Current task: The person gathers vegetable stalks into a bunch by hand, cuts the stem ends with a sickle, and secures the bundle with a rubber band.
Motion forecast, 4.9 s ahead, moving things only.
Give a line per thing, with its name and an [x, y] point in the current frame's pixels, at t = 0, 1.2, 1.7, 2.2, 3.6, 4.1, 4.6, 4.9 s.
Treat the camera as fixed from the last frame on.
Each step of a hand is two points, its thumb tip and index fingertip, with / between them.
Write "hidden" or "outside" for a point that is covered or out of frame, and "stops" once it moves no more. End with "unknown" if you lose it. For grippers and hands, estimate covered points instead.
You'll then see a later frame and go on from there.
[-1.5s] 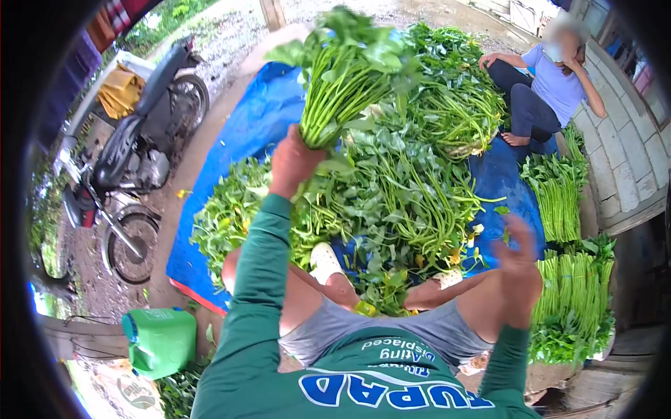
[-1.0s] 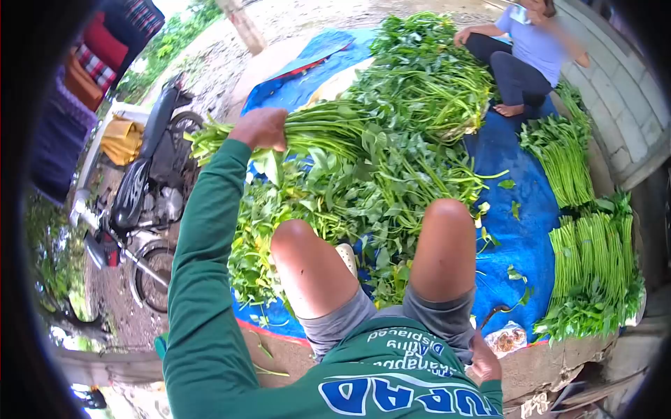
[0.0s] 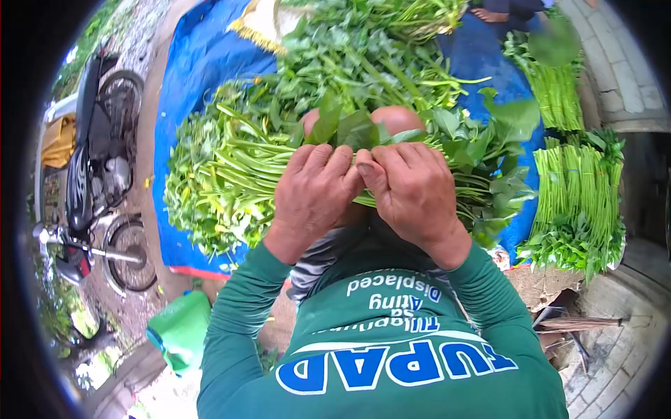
bunch of green leafy stalks: [367, 176] [332, 220] [329, 227] [354, 226] [386, 236] [382, 233] [372, 194] [372, 209]
left hand: [356, 178]/[357, 160] [318, 222]/[305, 204] [309, 237]/[300, 222] [374, 162]/[344, 185] [402, 223]/[390, 228] [377, 228]/[391, 221] [368, 178]/[366, 170] [376, 182]/[373, 170]
right hand: [365, 166]/[376, 156] [342, 259]/[328, 236] [349, 212]/[336, 193] [368, 234]/[360, 217] [414, 266]/[404, 246] [402, 264]/[393, 240] [393, 214]/[377, 188] [397, 237]/[385, 208]

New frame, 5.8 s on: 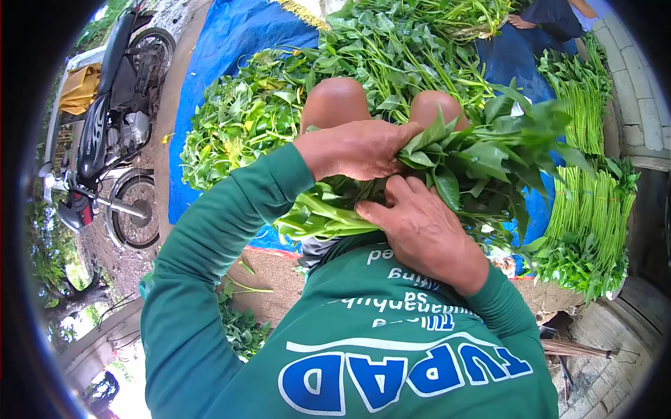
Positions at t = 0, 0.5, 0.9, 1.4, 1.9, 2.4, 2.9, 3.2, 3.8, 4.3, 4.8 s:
bunch of green leafy stalks: [390, 183] [410, 197] [399, 187] [399, 194] [417, 198] [432, 193] [438, 194] [438, 180] [432, 195] [432, 206] [415, 210]
left hand: [401, 173]/[427, 143] [398, 174]/[421, 142] [380, 195]/[389, 127] [370, 192]/[384, 147] [398, 189]/[399, 162] [395, 191]/[402, 166] [440, 203]/[426, 161] [439, 178]/[425, 157] [414, 186]/[421, 164] [398, 232]/[410, 190] [375, 246]/[381, 198]
right hand: [394, 223]/[365, 206] [420, 106]/[403, 75] [421, 187]/[405, 142] [418, 188]/[420, 162] [452, 183]/[442, 157] [494, 184]/[480, 146] [491, 175]/[477, 146] [569, 163]/[575, 129] [477, 241]/[461, 211] [502, 202]/[498, 177] [336, 212]/[348, 171]

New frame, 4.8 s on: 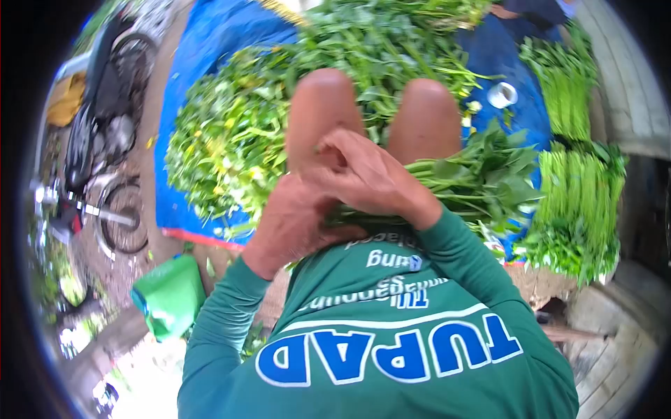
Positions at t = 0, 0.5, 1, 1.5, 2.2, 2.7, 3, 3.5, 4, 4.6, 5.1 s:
bunch of green leafy stalks: [393, 194] [352, 206] [361, 198] [395, 164] [316, 32] [342, 230] [372, 224] [358, 207] [360, 200] [370, 194] [371, 203]
left hand: [355, 233]/[359, 184] [295, 246]/[296, 193] [303, 237]/[307, 185] [292, 159]/[332, 115] outside [399, 227]/[426, 182] [419, 224]/[419, 189] [404, 213]/[386, 183] [410, 212]/[394, 172] [410, 204]/[393, 176] [407, 214]/[395, 185]
right hand: [313, 199]/[324, 159] [327, 233]/[333, 190] [328, 235]/[338, 187] [357, 169]/[353, 126] [269, 51]/outside [385, 270]/[377, 215] [454, 192]/[468, 161] [503, 148]/[497, 127] [447, 155]/[428, 141] [456, 158]/[457, 140] [439, 206]/[447, 170]

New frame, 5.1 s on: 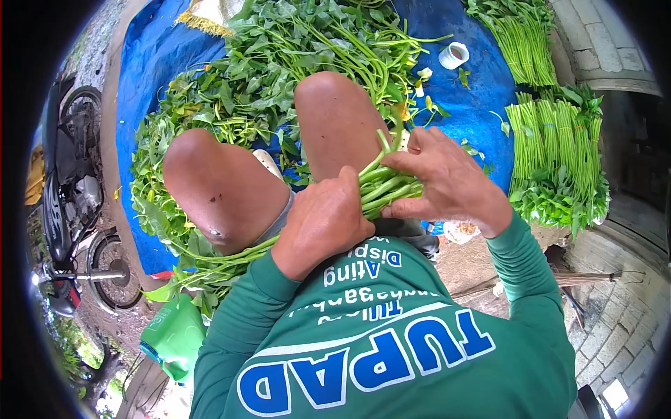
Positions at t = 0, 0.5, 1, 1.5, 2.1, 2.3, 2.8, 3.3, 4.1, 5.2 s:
bunch of green leafy stalks: [320, 222] [314, 236] [200, 249] [279, 214] [264, 186] [269, 186] [273, 182] [260, 189] [244, 199] [262, 202]
left hand: [362, 222]/[343, 194] [361, 239]/[376, 204] [206, 226]/[219, 144] [320, 188]/[337, 150] [294, 157]/[300, 122] [297, 160]/[303, 122] [305, 166]/[305, 131] [291, 165]/[290, 132] [254, 174]/[270, 128] [280, 195]/[306, 155]
right hand: [394, 209]/[395, 165] [382, 195]/[360, 165] [424, 213]/[429, 99] [292, 98]/[280, 86] [323, 88]/[327, 108] [319, 90]/[330, 112] [321, 73]/[332, 83] [291, 66]/[307, 82] [301, 91]/[286, 79] [229, 99]/[247, 24]

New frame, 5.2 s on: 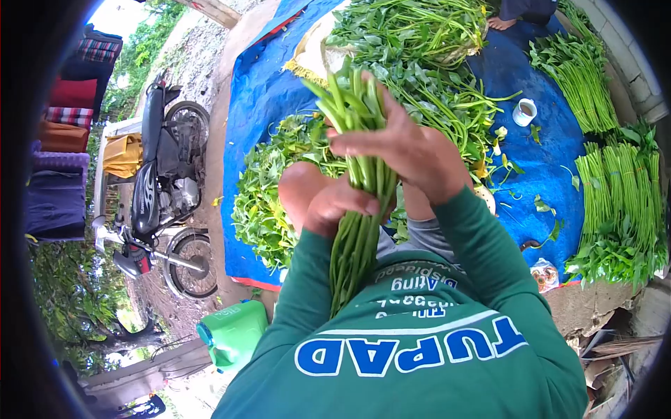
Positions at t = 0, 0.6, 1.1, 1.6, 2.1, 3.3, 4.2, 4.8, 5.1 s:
bunch of green leafy stalks: [360, 209] [320, 208] [321, 215] [329, 214] [260, 237] [335, 259] [285, 269] [261, 282] [266, 282]
sickle with red-tipped handle: [526, 246] [526, 246] [526, 246] hidden hidden [508, 272] [361, 185] [364, 164] [486, 173]
left hand: [371, 209]/[392, 189] [331, 171]/[343, 153] [317, 143]/[344, 157] [354, 186]/[360, 169] [270, 206]/[278, 170] [341, 238]/[341, 214] [293, 242]/[295, 219] [264, 261]/[262, 241] [265, 270]/[273, 238]
right hand: [349, 144]/[356, 101] [336, 104]/[366, 90] [327, 134]/[335, 132] [297, 134]/[315, 86] [266, 149]/[273, 98] [494, 286]/[501, 284] [356, 201]/[347, 177] [365, 169]/[353, 158] [478, 167]/[477, 159]

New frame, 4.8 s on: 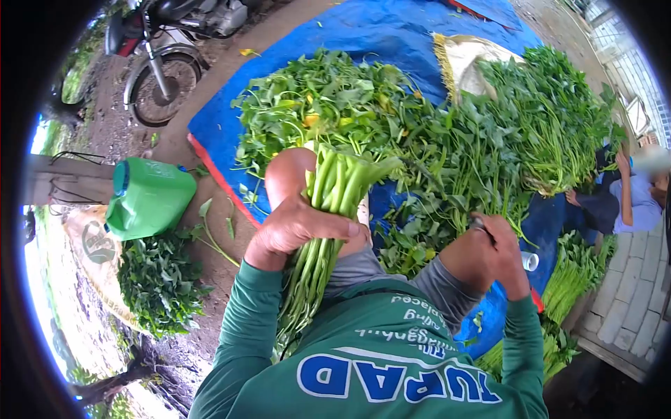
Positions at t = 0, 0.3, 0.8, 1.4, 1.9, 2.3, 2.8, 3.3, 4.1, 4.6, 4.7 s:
bunch of green leafy stalks: [315, 246] [358, 275] [433, 319] [397, 311] [459, 317] [467, 329] [475, 339] [452, 316] [465, 303] [457, 305] [459, 303]
sickle with red-tipped handle: [482, 228] [509, 296] [495, 324] [490, 312] [443, 351] [443, 351] [443, 351] hidden hidden hidden hidden
thin rubber band: hidden hidden hidden hidden hidden hidden [458, 365] [507, 304] [496, 298] [508, 299] [494, 289]
left hand: [353, 233]/[358, 199] [381, 269]/[392, 223] [461, 324]/[470, 283] [429, 300]/[429, 255] [479, 301]/[486, 298] [482, 319]/[485, 313] [477, 343]/[479, 332] [475, 333]/[484, 317] [488, 312]/[499, 294] [482, 316]/[495, 298] [482, 313]/[491, 296]
right hand: [477, 230]/[479, 214] [508, 290]/[510, 283] [489, 328]/[510, 313] [467, 323]/[473, 320] [432, 361]/[430, 359] [441, 357]/[441, 355] [458, 367]/[460, 364] [511, 309]/[521, 289] [499, 300]/[495, 296] [523, 300]/[520, 287] [532, 300]/[531, 285]

